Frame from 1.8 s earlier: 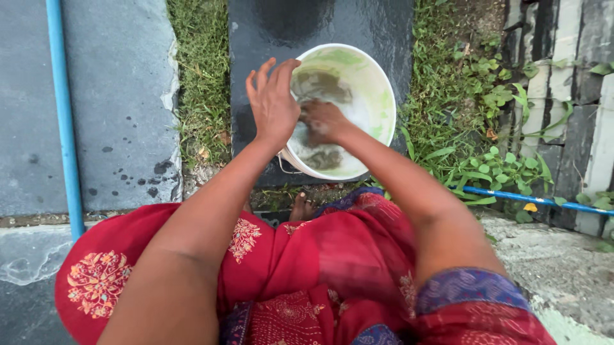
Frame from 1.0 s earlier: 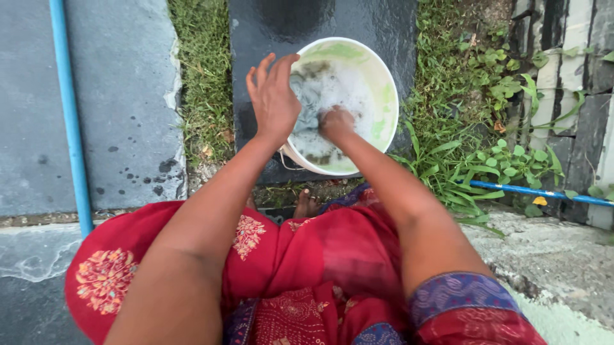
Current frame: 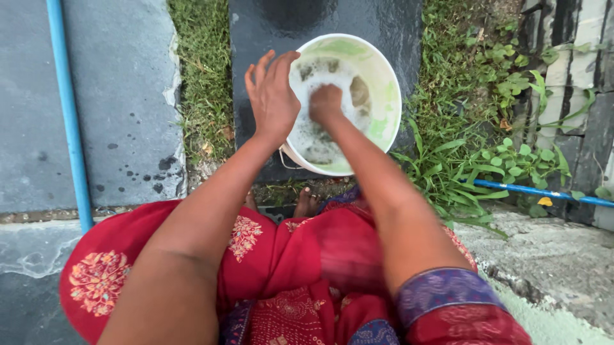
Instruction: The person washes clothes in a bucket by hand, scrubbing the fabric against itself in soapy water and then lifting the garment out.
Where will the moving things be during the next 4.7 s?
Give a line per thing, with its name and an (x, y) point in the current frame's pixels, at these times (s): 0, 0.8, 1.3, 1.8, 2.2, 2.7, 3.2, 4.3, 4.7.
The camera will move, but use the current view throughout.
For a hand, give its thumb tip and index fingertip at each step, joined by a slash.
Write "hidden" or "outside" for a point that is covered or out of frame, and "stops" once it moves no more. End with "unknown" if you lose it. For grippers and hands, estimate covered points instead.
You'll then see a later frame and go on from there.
grey-green garment: (319, 103) (322, 97) (307, 128) (341, 115) (311, 109) (325, 99) (346, 108) (312, 113) (314, 104)
right hand: (317, 106)/(317, 98) (310, 136)/(299, 108) (293, 117)/(287, 98) (297, 140)/(307, 116) (313, 122)/(317, 109) (303, 129)/(294, 116) (297, 123)/(297, 91) (319, 123)/(313, 91) (316, 120)/(312, 99)

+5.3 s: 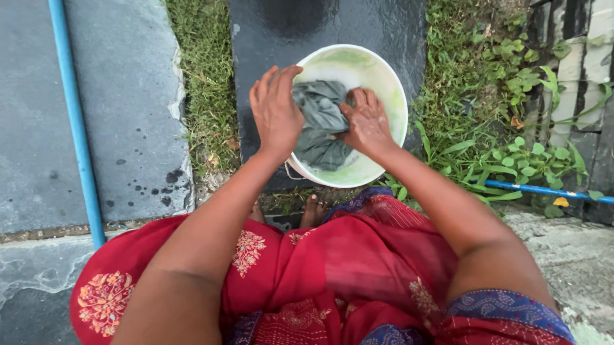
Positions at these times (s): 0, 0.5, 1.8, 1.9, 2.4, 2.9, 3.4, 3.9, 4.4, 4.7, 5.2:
grey-green garment: (320, 120) (317, 103) (333, 140) (333, 140) (333, 140) (333, 140) (322, 119) (313, 106) (327, 112) (326, 111) (324, 120)
left hand: (286, 99)/(296, 70) (284, 94)/(296, 68) (306, 112)/(290, 79) (302, 117)/(289, 84) (308, 141)/(302, 109) (317, 126)/(318, 104) (308, 131)/(303, 122) (310, 136)/(307, 128) (311, 137)/(311, 128) (308, 125)/(310, 101) (303, 112)/(308, 70)
right hand: (335, 141)/(341, 113) (329, 132)/(330, 113) (350, 130)/(357, 117) (349, 129)/(356, 118) (337, 128)/(340, 119) (356, 112)/(354, 110) (325, 142)/(331, 102) (332, 130)/(337, 114) (331, 129)/(361, 90) (326, 109)/(344, 86) (319, 101)/(329, 100)

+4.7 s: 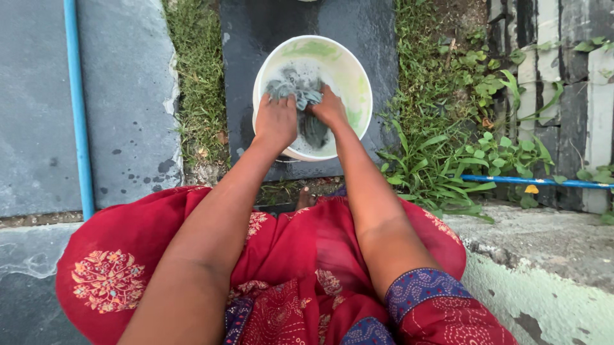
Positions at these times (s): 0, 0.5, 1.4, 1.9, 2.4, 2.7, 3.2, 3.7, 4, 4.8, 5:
grey-green garment: (301, 101) (299, 105) (317, 92) (303, 91) (294, 103) (302, 109) (303, 108) (299, 103) (305, 107) (301, 108) (300, 108)
left hand: (287, 120)/(289, 98) (283, 108)/(286, 69) (298, 89)/(304, 81) (291, 83)/(279, 69) (275, 81)/(275, 68) (295, 93)/(284, 74) (281, 100)/(285, 69) (285, 105)/(287, 71) (300, 98)/(287, 68) (285, 100)/(290, 78) (286, 98)/(292, 67)
right hand: (305, 108)/(321, 88) (297, 97)/(306, 96) (327, 75)/(322, 70) (344, 110)/(341, 99) (309, 140)/(313, 124) (312, 128)/(315, 113) (300, 101)/(315, 89) (303, 96)/(311, 76) (316, 97)/(312, 86) (303, 84)/(301, 75) (304, 79)/(305, 79)

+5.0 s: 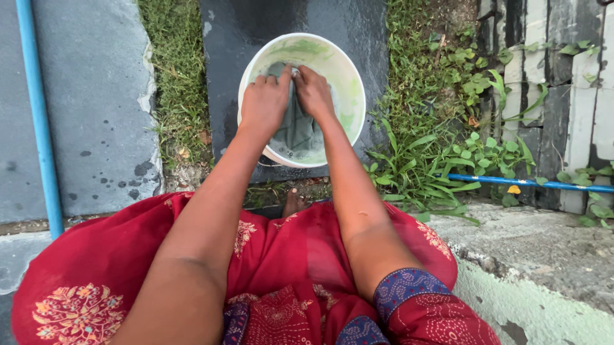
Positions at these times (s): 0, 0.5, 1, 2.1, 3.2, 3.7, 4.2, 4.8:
grey-green garment: (296, 111) (298, 109) (309, 98) (299, 88) (338, 104) stops
left hand: (278, 96)/(285, 63) (288, 113)/(273, 75) (316, 96)/(303, 76) (290, 53)/(284, 41) (292, 116)/(294, 81) (299, 127)/(306, 70) (301, 120)/(294, 75) (294, 72)/(302, 69)
right hand: (298, 75)/(298, 75) (310, 77)/(302, 81) (330, 54)/(327, 60) (329, 128)/(333, 114) (402, 78)/(394, 79) (412, 70)/(404, 78) (401, 73)/(397, 78) (411, 75)/(406, 76)

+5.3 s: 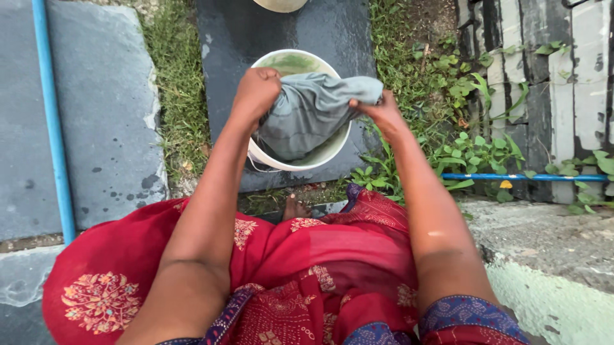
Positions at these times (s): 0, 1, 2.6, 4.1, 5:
grey-green garment: (307, 110) (319, 106) (331, 73) (288, 116) (287, 109)
left hand: (273, 83)/(277, 91) (285, 112)/(281, 97) unknown
right hand: (351, 106)/(360, 88) (370, 72)/(357, 80) (402, 66)/(428, 48) (292, 127)/(296, 119) (281, 133)/(287, 124)

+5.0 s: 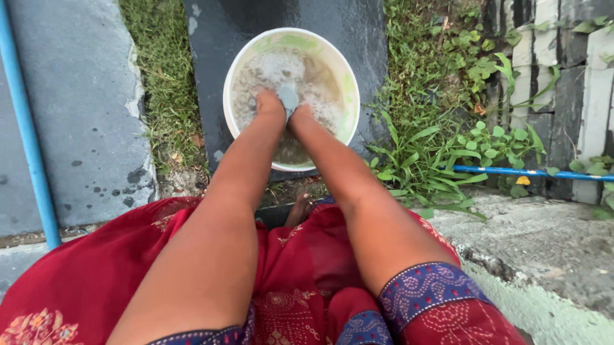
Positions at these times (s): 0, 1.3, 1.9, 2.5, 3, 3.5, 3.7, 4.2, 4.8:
grey-green garment: (287, 99) (351, 86) (304, 110) (275, 115) (276, 115) (294, 156) (284, 168) (270, 171) (284, 158)
left hand: (274, 110)/(272, 100) (303, 63)/(308, 39) (273, 125)/(285, 98) (259, 137)/(271, 111) (267, 109)/(270, 105) (269, 158)/(273, 149) (261, 163)/(265, 150) (256, 160)/(260, 141) (259, 160)/(261, 147)
right hand: (280, 125)/(287, 114) (408, 74)/(407, 60) (312, 131)/(313, 103) (297, 148)/(280, 113) (292, 136)/(292, 120) (311, 158)/(292, 139) (306, 160)/(294, 147) (284, 174)/(281, 144) (299, 156)/(299, 146)

